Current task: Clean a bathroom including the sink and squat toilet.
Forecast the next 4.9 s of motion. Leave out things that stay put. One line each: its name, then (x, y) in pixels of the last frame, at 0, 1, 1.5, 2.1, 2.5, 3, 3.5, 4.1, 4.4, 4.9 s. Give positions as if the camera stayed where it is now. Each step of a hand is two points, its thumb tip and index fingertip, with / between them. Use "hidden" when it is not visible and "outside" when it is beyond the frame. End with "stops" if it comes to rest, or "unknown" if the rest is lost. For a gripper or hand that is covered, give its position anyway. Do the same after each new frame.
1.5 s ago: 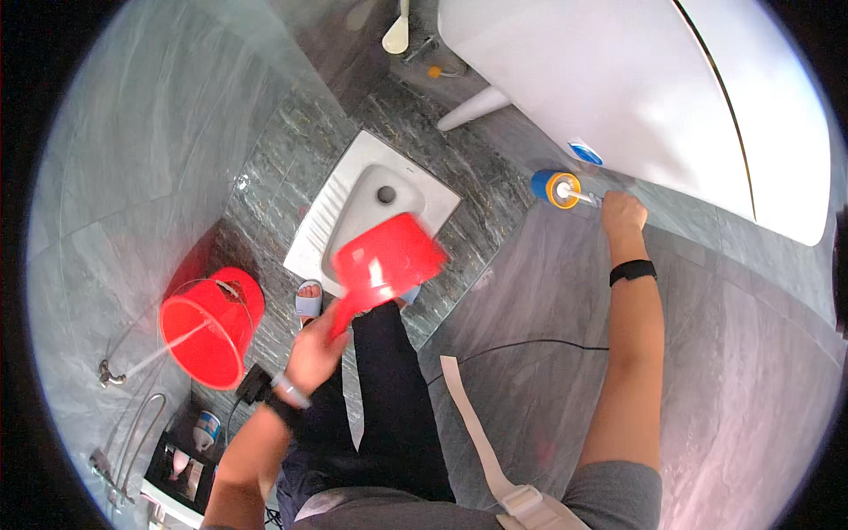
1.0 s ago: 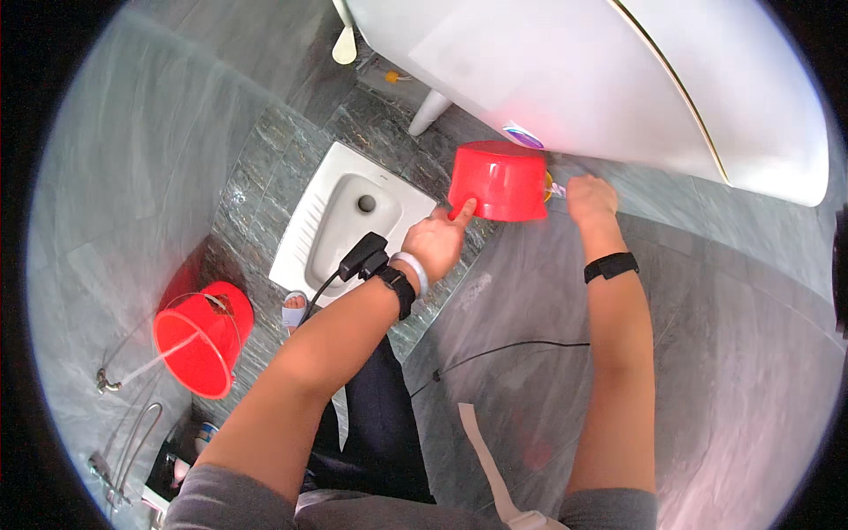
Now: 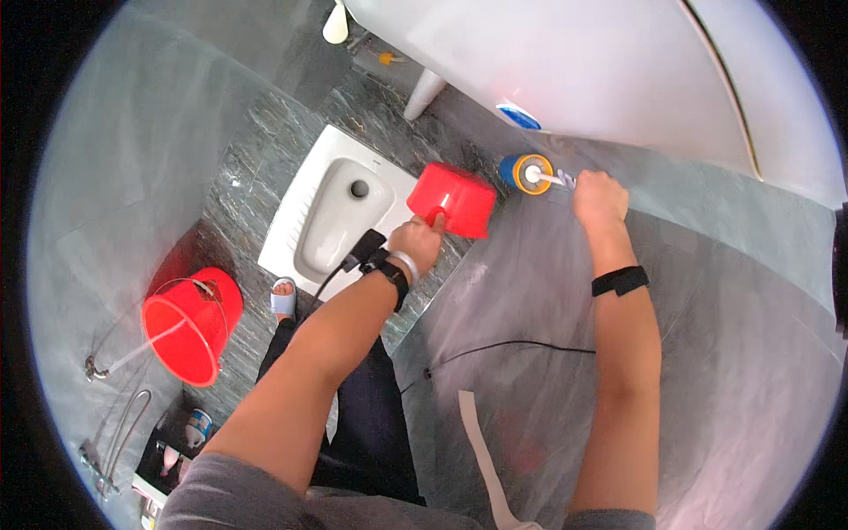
red plastic water ladle: (452, 201) (480, 183) (488, 199) (375, 243) (178, 254) (192, 256) (205, 248) stops
toilet brush with gray bristles: (556, 179) (557, 184) (574, 186) (492, 227) (333, 248) (314, 282) (375, 232) (326, 276) (324, 256) (359, 226)
left hand: (431, 234)/(440, 213) (498, 204)/(517, 186) (497, 206)/(517, 190) (346, 259)/(336, 236) (179, 317)/(170, 304) (191, 313)/(182, 302) (204, 303)/(192, 292) stops
right hand: (586, 186)/(585, 189) (577, 189)/(584, 183) (605, 181)/(621, 171) (529, 292)/(536, 295) (335, 267)/(344, 258) (317, 305)/(320, 311) (377, 250)/(387, 249) (337, 281)/(349, 285) (336, 272)/(336, 280) (358, 240)/(357, 245)

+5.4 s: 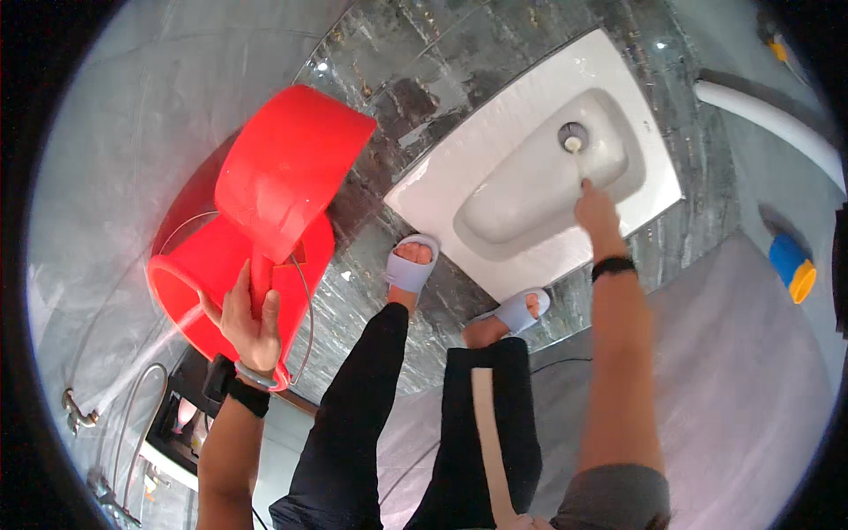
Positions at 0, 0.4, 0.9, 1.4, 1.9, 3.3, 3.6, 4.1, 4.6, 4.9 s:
red plastic water ladle: (292, 170) (307, 171) (289, 175) (305, 172) (302, 174) (241, 310) (283, 265) (222, 352) (273, 474) outside
toilet brush with gray bristles: (580, 170) (573, 223) (657, 203) (561, 121) (555, 152) (528, 324) (538, 348) (442, 376) (453, 374) (531, 442)
left hand: (270, 291)/(247, 265) (277, 286)/(255, 260) (272, 282)/(247, 258) (281, 282)/(257, 256) (276, 286)/(253, 258) (249, 362)/(230, 340) (280, 309)/(270, 283) (219, 386)/(224, 377) (302, 471)/(273, 442) outside
right hand: (584, 198)/(586, 187) (595, 275)/(595, 247) (644, 244)/(661, 229) (559, 186)/(577, 158) (563, 227)/(580, 193) (511, 398)/(536, 373) (501, 412)/(524, 395) (426, 443)/(422, 439) (446, 440)/(436, 438) (496, 508)/(493, 501)

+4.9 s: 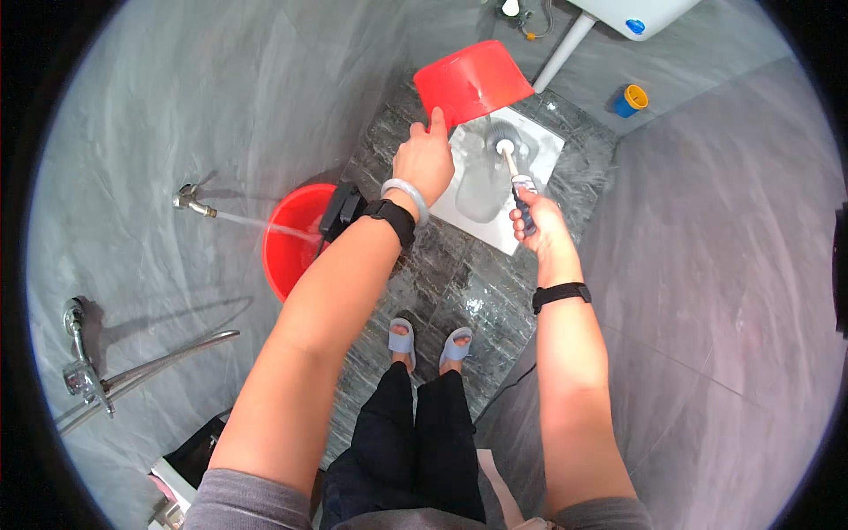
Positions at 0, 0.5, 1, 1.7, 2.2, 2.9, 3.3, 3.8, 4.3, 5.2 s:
red plastic water ladle: (470, 85) (355, 48) (330, 175) (396, 194) (404, 196) (497, 112) (407, 155) (356, 250) (341, 264) (400, 128)
toilet brush with gray bristles: (513, 168) (617, 175) (675, 107) (663, 87) (660, 87) (649, 84) stops
dark gray cloth: hidden hidden hidden hidden hidden hidden hidden (220, 523) outside (207, 495)
left hand: (446, 147)/(433, 112) (338, 131)/(319, 96) (315, 243)/(297, 221) (394, 250)/(370, 237) (405, 252)/(395, 244) (514, 160)/(526, 167) (469, 294)/(483, 296) (330, 464)/(338, 462) outside (191, 505)/(196, 487)
right hand: (522, 189)/(521, 196) (622, 209)/(632, 197) (688, 128)/(692, 129) (679, 87)/(683, 91) (666, 79)/(680, 66) (539, 163)/(527, 182) (458, 201)/(460, 199) (368, 256)/(373, 257) (318, 289)/(319, 283) (459, 176)/(453, 171)

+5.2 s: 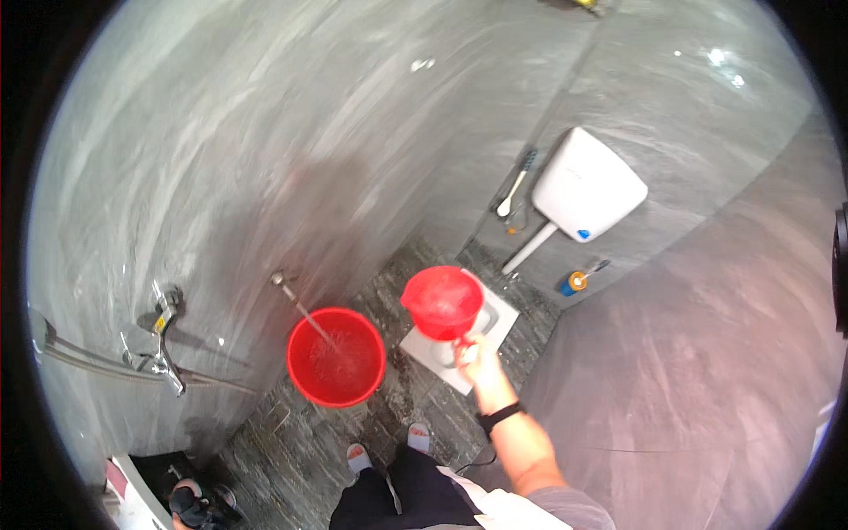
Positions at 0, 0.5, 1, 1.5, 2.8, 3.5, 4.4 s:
red plastic water ladle: (443, 303) (685, 228) (641, 280) (647, 279) (336, 365) (443, 274) (506, 451)
dark gray cloth: (192, 505) (238, 436) (209, 462) (229, 495) (236, 528) (227, 471) (178, 500)
left hand: (176, 506)/(185, 494) (167, 462)/(174, 447) (163, 479)/(172, 468) (175, 513)/(178, 502) outside (196, 496)/(190, 503) (157, 506)/(152, 511)
right hand: (468, 337)/(464, 333) (675, 219)/(671, 220) (654, 272)/(654, 276) (641, 283)/(642, 281) (347, 384)/(349, 384) (451, 305)/(453, 305) (516, 453)/(516, 451)

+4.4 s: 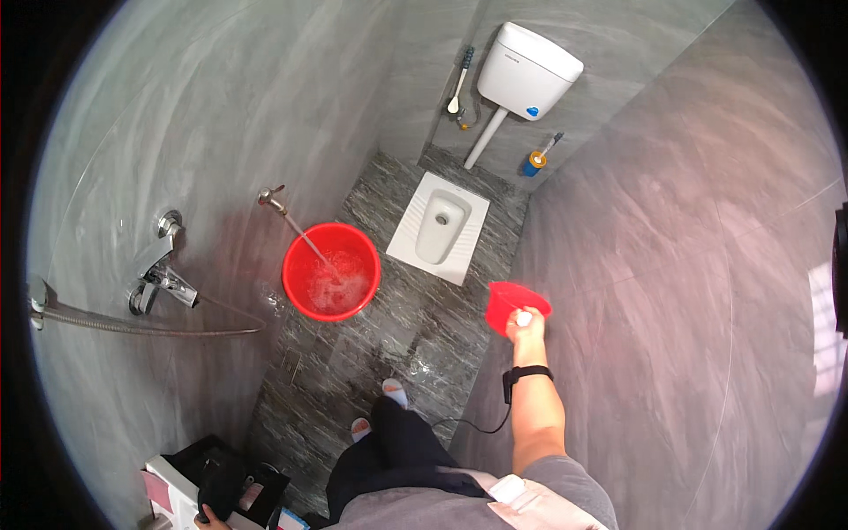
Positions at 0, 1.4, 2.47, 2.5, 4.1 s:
red plastic water ladle: (515, 306) (482, 231) (330, 281) (324, 282) (303, 308)
dark gray cloth: (223, 486) (249, 496) (254, 504) (254, 504) (240, 498)
left hand: (204, 502)/(203, 514) (230, 515)/(223, 517) outside outside (234, 510)/(231, 511)
right hand: (525, 305)/(524, 304) (483, 296)/(505, 267) (338, 299)/(340, 300) (338, 300)/(339, 300) (338, 276)/(346, 274)

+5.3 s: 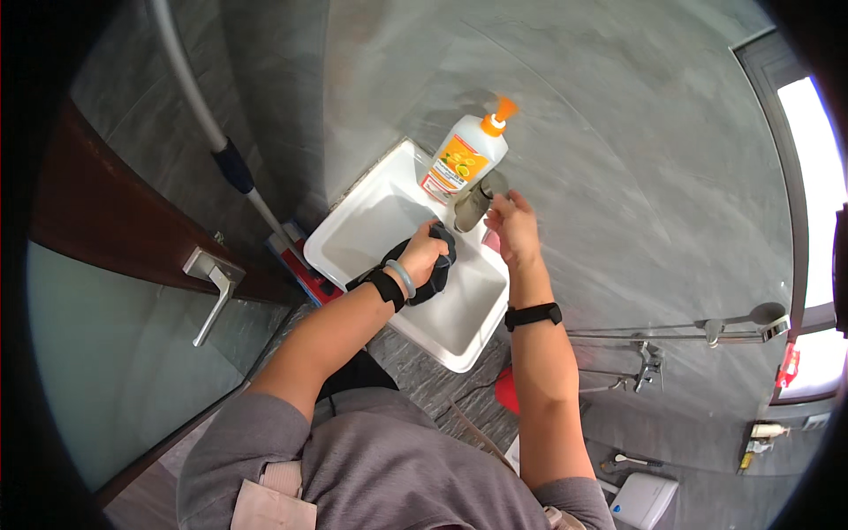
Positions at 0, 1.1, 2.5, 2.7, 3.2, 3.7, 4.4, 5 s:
dark gray cloth: (424, 265) (408, 256) (433, 284) (434, 266) (431, 264) (413, 290) (410, 270) (415, 261)
left hand: (446, 248)/(445, 225) (396, 217)/(417, 237) (432, 300)/(435, 270) (405, 275)/(408, 239) (377, 217)/(374, 208) (387, 292)/(388, 280) (391, 280)/(398, 252) (413, 236)/(426, 252)
right hand: (498, 196)/(507, 194) (414, 251)/(418, 244) (439, 253)/(438, 262) (479, 251)/(475, 257) (518, 275)/(514, 278) (415, 298)/(419, 284) (418, 286)/(428, 267) (405, 256)/(420, 255)

